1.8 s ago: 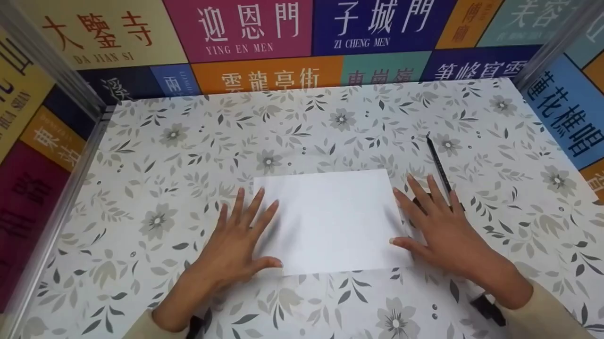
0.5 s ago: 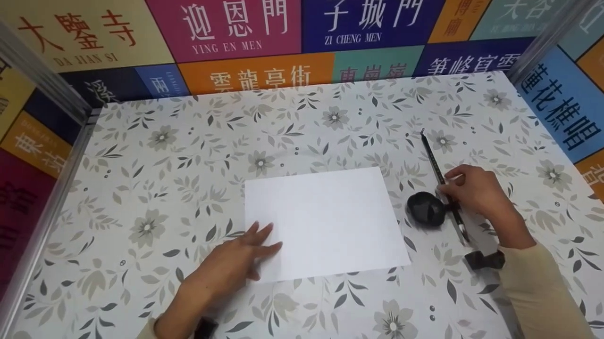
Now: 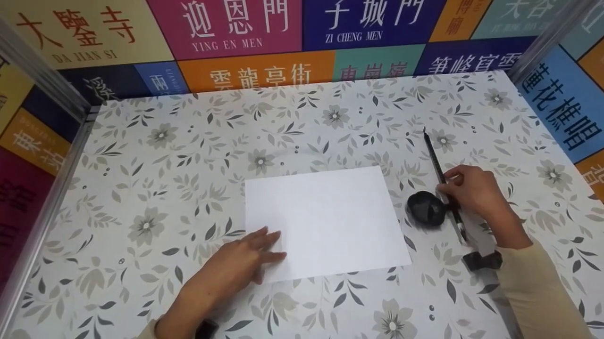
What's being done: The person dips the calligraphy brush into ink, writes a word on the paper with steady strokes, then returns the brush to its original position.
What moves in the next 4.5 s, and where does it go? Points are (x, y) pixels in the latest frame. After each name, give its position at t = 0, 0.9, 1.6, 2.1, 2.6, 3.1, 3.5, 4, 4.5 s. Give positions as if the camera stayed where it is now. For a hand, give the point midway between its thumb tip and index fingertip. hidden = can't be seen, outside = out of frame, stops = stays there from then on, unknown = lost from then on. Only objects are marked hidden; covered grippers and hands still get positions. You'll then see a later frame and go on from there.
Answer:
black calligraphy brush: (445, 186) (494, 136) (466, 146) (492, 137) (439, 117) (353, 118) (298, 124) (284, 130) (283, 134)
right hand: (446, 178) (477, 153) (453, 163) (470, 152) (413, 132) (338, 130) (288, 133) (275, 136) (275, 140)

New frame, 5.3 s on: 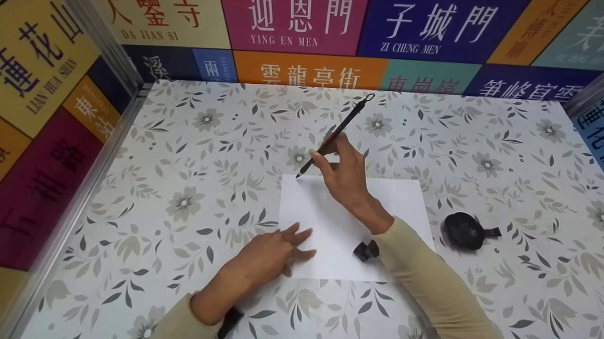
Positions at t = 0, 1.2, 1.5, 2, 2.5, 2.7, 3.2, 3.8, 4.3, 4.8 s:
black calligraphy brush: (331, 138) (323, 141) (319, 143) (313, 147) (307, 152) (305, 154) (308, 152) (325, 140) (320, 145) (317, 147)
right hand: (322, 144) (315, 150) (313, 154) (308, 159) (304, 165) (303, 167) (306, 164) (317, 150) (314, 151) (311, 154)

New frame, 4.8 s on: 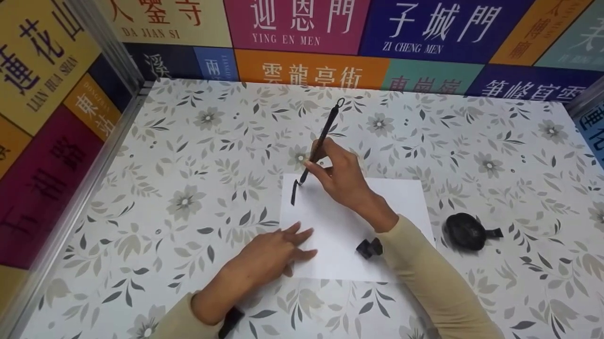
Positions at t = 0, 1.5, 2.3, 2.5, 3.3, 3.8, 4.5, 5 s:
black calligraphy brush: (319, 147) (310, 154) (314, 152) (316, 150) (315, 150) (317, 149) (319, 147) (348, 135)
right hand: (313, 154) (310, 164) (314, 162) (315, 160) (314, 157) (315, 156) (318, 155) (340, 142)

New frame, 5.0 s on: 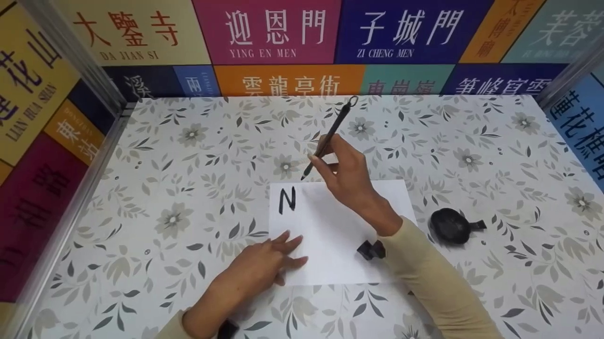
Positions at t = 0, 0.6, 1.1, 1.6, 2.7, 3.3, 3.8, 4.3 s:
black calligraphy brush: (327, 141) (336, 149) (333, 150) (330, 150) (326, 153) (322, 157) (323, 158) (327, 154)
right hand: (319, 149) (327, 154) (326, 154) (324, 155) (322, 162) (322, 168) (323, 167) (326, 163)

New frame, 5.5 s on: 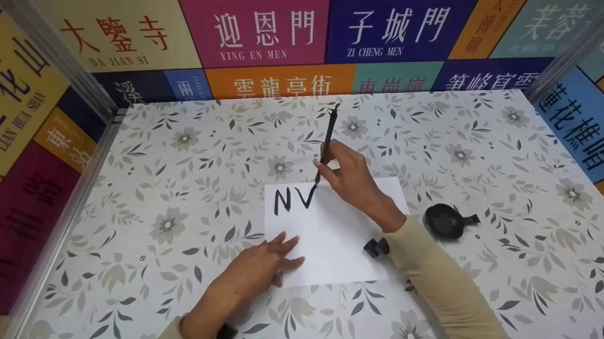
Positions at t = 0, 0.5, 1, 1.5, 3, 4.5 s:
black calligraphy brush: (326, 149) (345, 140) (350, 145) (347, 146) (340, 150) (337, 155)
right hand: (324, 156) (339, 147) (344, 150) (341, 151) (337, 158) (337, 164)

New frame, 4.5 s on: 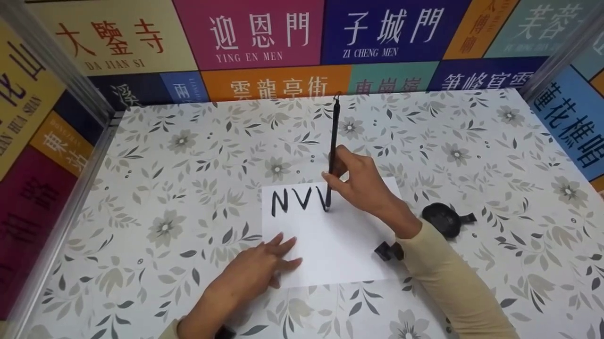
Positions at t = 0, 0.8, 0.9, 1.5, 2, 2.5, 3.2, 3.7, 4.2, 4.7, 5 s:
black calligraphy brush: (333, 155) (353, 137) (353, 137) (347, 143) (345, 145) (345, 146) (354, 137) (353, 139) (351, 140) stops
right hand: (333, 165) (346, 146) (345, 148) (343, 152) (342, 156) (343, 158) (347, 146) (345, 148) (346, 149) stops

